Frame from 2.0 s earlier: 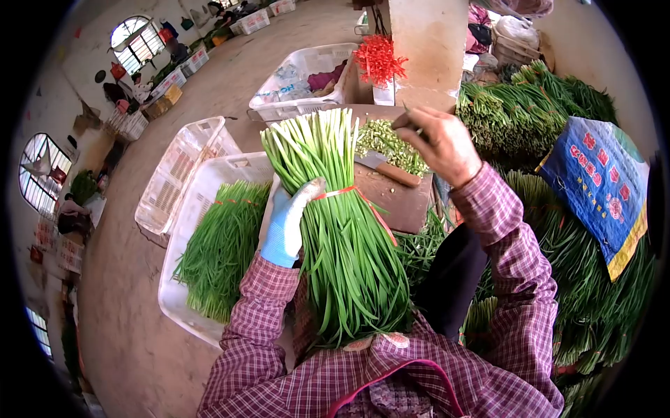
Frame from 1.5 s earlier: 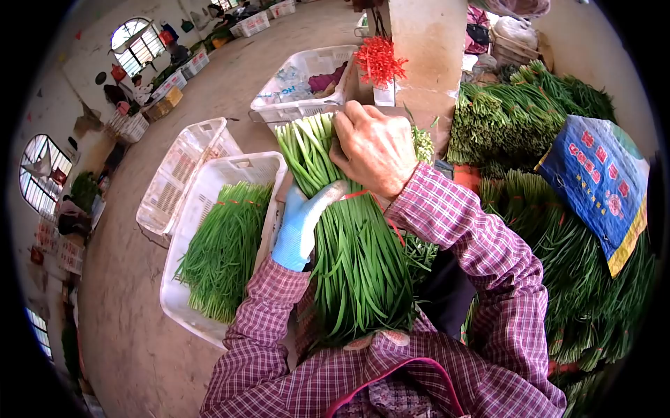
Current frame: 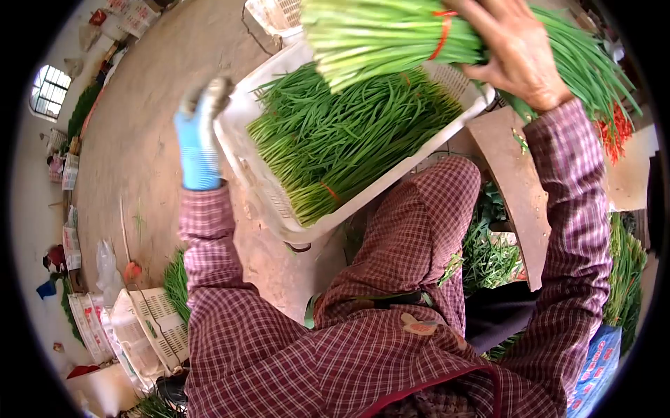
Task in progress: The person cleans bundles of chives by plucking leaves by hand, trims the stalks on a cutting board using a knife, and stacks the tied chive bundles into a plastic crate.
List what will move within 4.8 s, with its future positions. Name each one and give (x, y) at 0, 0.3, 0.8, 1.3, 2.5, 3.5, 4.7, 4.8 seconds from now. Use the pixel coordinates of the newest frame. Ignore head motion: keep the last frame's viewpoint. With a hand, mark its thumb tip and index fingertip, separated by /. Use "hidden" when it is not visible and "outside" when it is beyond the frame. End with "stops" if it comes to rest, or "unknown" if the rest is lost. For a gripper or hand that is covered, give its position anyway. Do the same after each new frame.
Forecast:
chive bundle with red tie: (461, 40) (355, 96) (365, 127) (367, 133) (409, 93) stops
chive bundle with red tie: hidden hidden hidden hidden (576, 341) (551, 288) (596, 175) (548, 163)
knife with wooden handle: (561, 206) (561, 206) (561, 206) (561, 206) (561, 206) (561, 206) (561, 199) (556, 193)
left hand: (216, 80)/(218, 73) (253, 80)/(237, 54) (325, 178)/(310, 134) (319, 182)/(317, 148) (419, 100)/(420, 91) (519, 131)/(508, 105) (577, 187)/(612, 147) (539, 185)/(573, 152)
right hand: (471, 61)/outside (343, 127)/(302, 97) (346, 167)/(312, 140) (359, 162)/(330, 127) (559, 330)/(573, 327) (549, 284)/(561, 290) (559, 214)/(571, 206) (554, 214)/(564, 206)

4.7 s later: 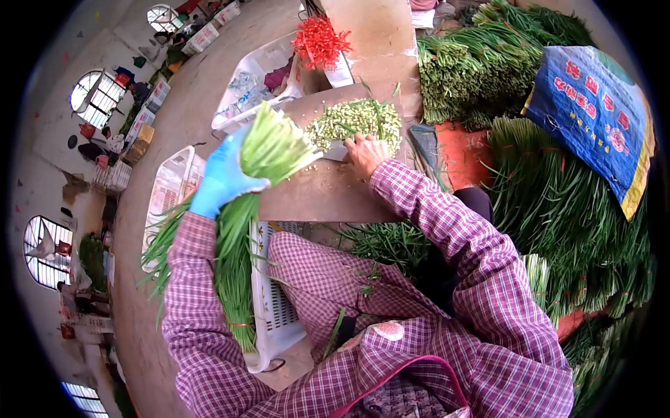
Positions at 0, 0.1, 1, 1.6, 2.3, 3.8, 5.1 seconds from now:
chive bundle with red tie: (236, 183) (251, 204) (268, 204) (266, 209) (266, 209) (255, 218) (219, 237)
knife with wooden handle: (341, 153) (341, 153) (342, 164) (345, 183) (331, 168) (349, 146) (325, 185)
left hand: (267, 184)/(249, 124) (287, 200)/(276, 150) (324, 196)/(302, 158) (324, 195)/(305, 162) (325, 195)/(309, 165) (303, 185)/(272, 155) (212, 255)/(220, 218)
right hand: (350, 162)/(349, 144) (356, 162)/(354, 148) (368, 204)/(375, 194) (364, 213)/(374, 208) (351, 194)/(362, 185) (363, 162)/(364, 143) (293, 202)/(302, 184)

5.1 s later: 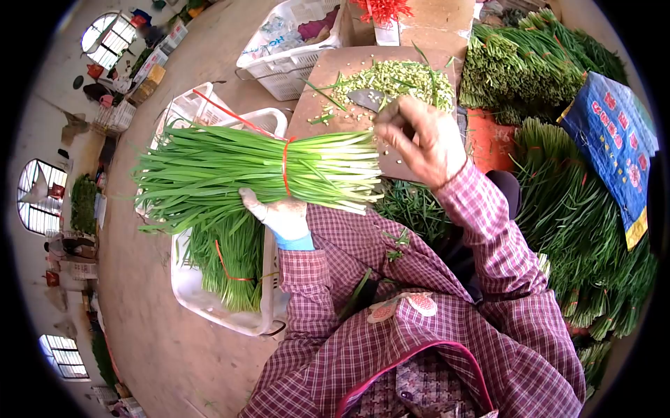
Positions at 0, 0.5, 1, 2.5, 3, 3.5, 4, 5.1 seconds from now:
chive bundle with red tie: (256, 169) (236, 178) (226, 193) (229, 211) (232, 202) (231, 197) (221, 198) (227, 200)
left hand: (241, 191)/(252, 151) (242, 193)/(248, 163) (208, 210)/(219, 172) (230, 188)/(235, 160) (233, 172)/(242, 157) (225, 175)/(250, 160) (211, 177)/(231, 161) (210, 170)/(231, 155)
right hand: (373, 137)/(385, 121) (345, 183)/(364, 173) (410, 159)/(416, 152) (367, 238)/(370, 224) (346, 249)/(344, 238) (349, 245)/(345, 230) (392, 218)/(399, 208) (357, 232)/(350, 217)

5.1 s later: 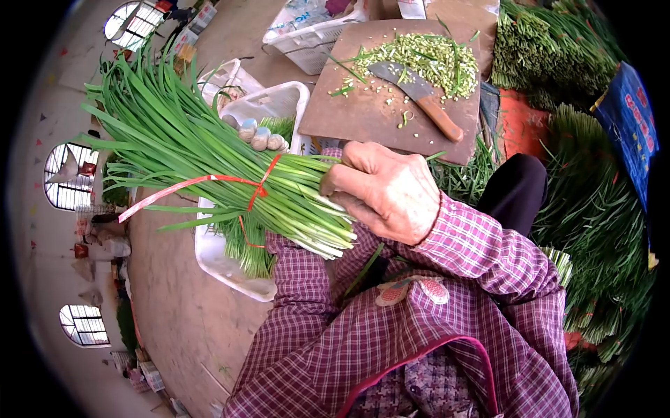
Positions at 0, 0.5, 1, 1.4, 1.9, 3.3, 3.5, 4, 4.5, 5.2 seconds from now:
chive bundle with red tie: (230, 167) (224, 152) (266, 134) (301, 154) (316, 163) (330, 161) (328, 158) (324, 163) (330, 165) (312, 179)
left hand: (217, 140)/(232, 125) (220, 177)/(240, 140) (260, 193)/(260, 174) (280, 210)/(284, 193) (297, 215)/(297, 197) (327, 211)/(316, 181) (326, 210)/(314, 180) (317, 215)/(305, 190) (323, 215)/(314, 193) (285, 236)/(276, 213)
right hand: (346, 201)/(339, 185) (388, 192)/(391, 183) (300, 186)/(312, 122) (415, 154)/(427, 155) (372, 112)/(375, 102) (335, 139)/(347, 125) (358, 103)/(364, 100) (380, 95)/(384, 71) (339, 102)/(350, 92) (387, 198)/(397, 181)

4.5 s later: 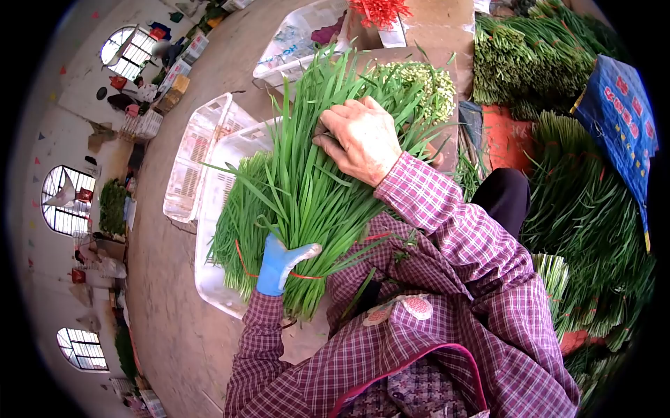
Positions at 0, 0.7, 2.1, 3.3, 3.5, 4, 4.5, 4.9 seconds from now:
chive bundle with red tie: (319, 196) (304, 210) (332, 219) (331, 226) (331, 227) (336, 226) (341, 225) (353, 225)
left hand: (315, 244)/(306, 223) (281, 265)/(272, 243) (303, 288)/(287, 262) (303, 297)/(295, 275) (298, 298)/(291, 273) (303, 296)/(295, 274) (310, 297)/(302, 274) (319, 298)/(308, 271)
right hand: (322, 140)/(332, 129) (372, 225)/(382, 207) (415, 104)/(420, 93) (430, 131)/(439, 117) (428, 164)/(431, 145) (416, 150)/(430, 135) (413, 161)/(415, 154) (459, 104)/(459, 103)

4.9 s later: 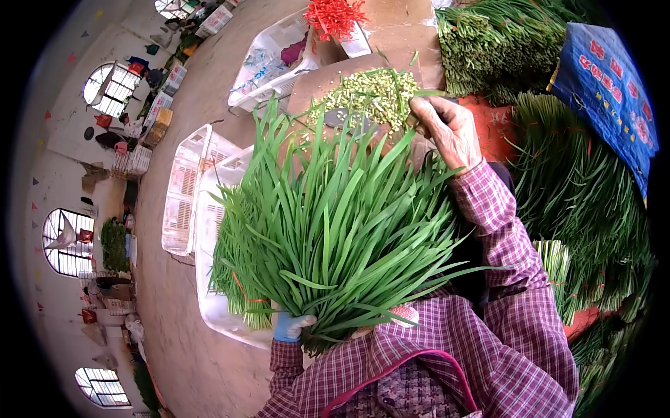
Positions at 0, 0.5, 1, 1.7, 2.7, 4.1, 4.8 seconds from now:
chive bundle with red tie: (335, 242) (342, 243) (345, 245) (357, 241) (355, 238) (374, 234) (372, 238)
left hand: (311, 317)/(298, 292) (317, 318)/(301, 288) (320, 318)/(305, 288) (332, 316)/(319, 292) (340, 306)/(313, 285) (351, 305)/(328, 290) (351, 303)/(332, 291)
right hand: (410, 112)/(412, 111) (317, 151)/(323, 118) (307, 158)/(310, 136) (343, 99)/(350, 86) (386, 178)/(392, 168) (460, 132)/(462, 119) (428, 185)/(436, 177)

